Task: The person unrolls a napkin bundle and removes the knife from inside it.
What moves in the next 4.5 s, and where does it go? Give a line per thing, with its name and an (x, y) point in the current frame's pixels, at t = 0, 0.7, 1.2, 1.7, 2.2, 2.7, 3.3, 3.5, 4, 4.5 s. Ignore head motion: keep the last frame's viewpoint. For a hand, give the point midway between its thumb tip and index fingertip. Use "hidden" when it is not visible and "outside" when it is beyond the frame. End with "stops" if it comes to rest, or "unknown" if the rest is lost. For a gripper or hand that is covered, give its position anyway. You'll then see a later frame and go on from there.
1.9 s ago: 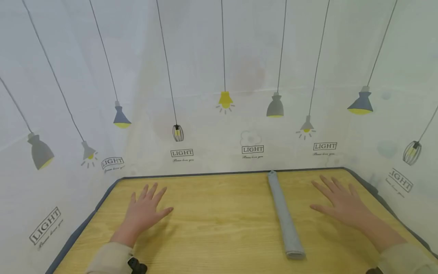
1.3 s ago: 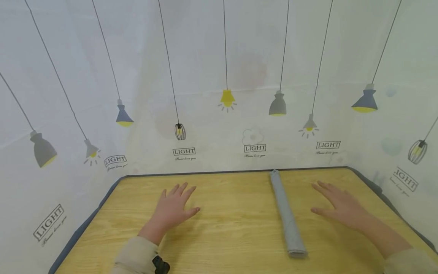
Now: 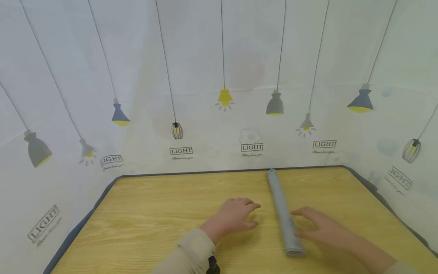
gray cloth napkin: (284, 213) (283, 212) (286, 211) (287, 208) (288, 206) (289, 203) (287, 204) (288, 207) (291, 219) (287, 218)
left hand: (258, 210) (278, 221) (284, 220) (289, 222) (291, 222) (297, 223) (305, 231) (305, 235) (299, 236) (291, 234)
right hand: (289, 217) (288, 228) (291, 227) (296, 226) (297, 227) (303, 230) (318, 235) (322, 235) (325, 236) (304, 234)

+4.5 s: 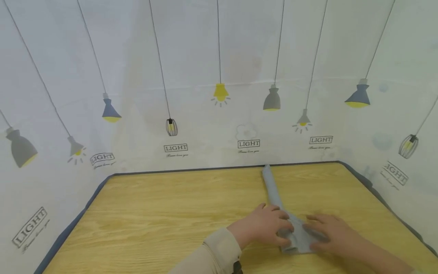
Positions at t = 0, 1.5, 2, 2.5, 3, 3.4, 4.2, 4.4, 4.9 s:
gray cloth napkin: (284, 215) (281, 223) (279, 222) (274, 224) (271, 224) (270, 224) (266, 224) stops
left hand: (289, 232) (271, 234) (264, 237) (254, 236) (250, 240) (252, 232) (244, 235) (242, 235) (240, 232)

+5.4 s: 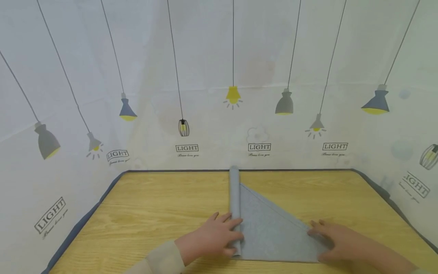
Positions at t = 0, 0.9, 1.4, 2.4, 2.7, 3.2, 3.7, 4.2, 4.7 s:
gray cloth napkin: (268, 225) (262, 225) (259, 225) (252, 226) (250, 225) (248, 225) (246, 225) (244, 224) (243, 224)
left hand: (240, 239) (229, 238) (228, 237) (217, 227) (212, 228) (210, 230) (205, 228) (202, 225) (197, 225)

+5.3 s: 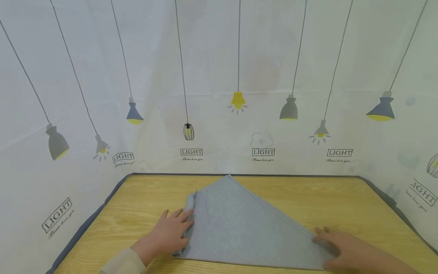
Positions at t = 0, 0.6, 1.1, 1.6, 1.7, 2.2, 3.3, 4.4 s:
gray cloth napkin: (244, 228) (242, 227) (241, 228) (239, 227) (239, 228) (238, 227) (236, 226) (233, 227)
iridescent table knife: (195, 194) (188, 201) (186, 201) (182, 201) (182, 202) (179, 204) (170, 205) (165, 209)
left hand: (193, 225) (190, 224) (185, 222) (180, 222) (180, 222) (177, 224) (169, 225) (161, 226)

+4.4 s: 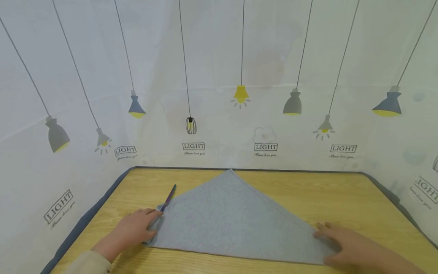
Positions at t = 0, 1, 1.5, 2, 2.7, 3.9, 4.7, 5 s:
iridescent table knife: (166, 203) (158, 205) (155, 206) (149, 206) (146, 207) (140, 207) stops
left hand: (163, 220) (157, 222) (153, 220) (148, 219) (147, 223) (136, 221) (125, 218) (121, 213)

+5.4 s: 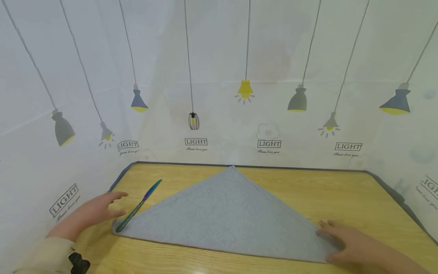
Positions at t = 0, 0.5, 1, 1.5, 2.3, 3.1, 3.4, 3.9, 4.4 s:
iridescent table knife: (140, 204) (140, 204) (140, 204) (142, 203) (143, 202) (146, 202) (149, 200) (155, 191) (156, 185)
left hand: (134, 200) (145, 195) (147, 193) (146, 197) (147, 200) (151, 202) (155, 197) (161, 185) (162, 183)

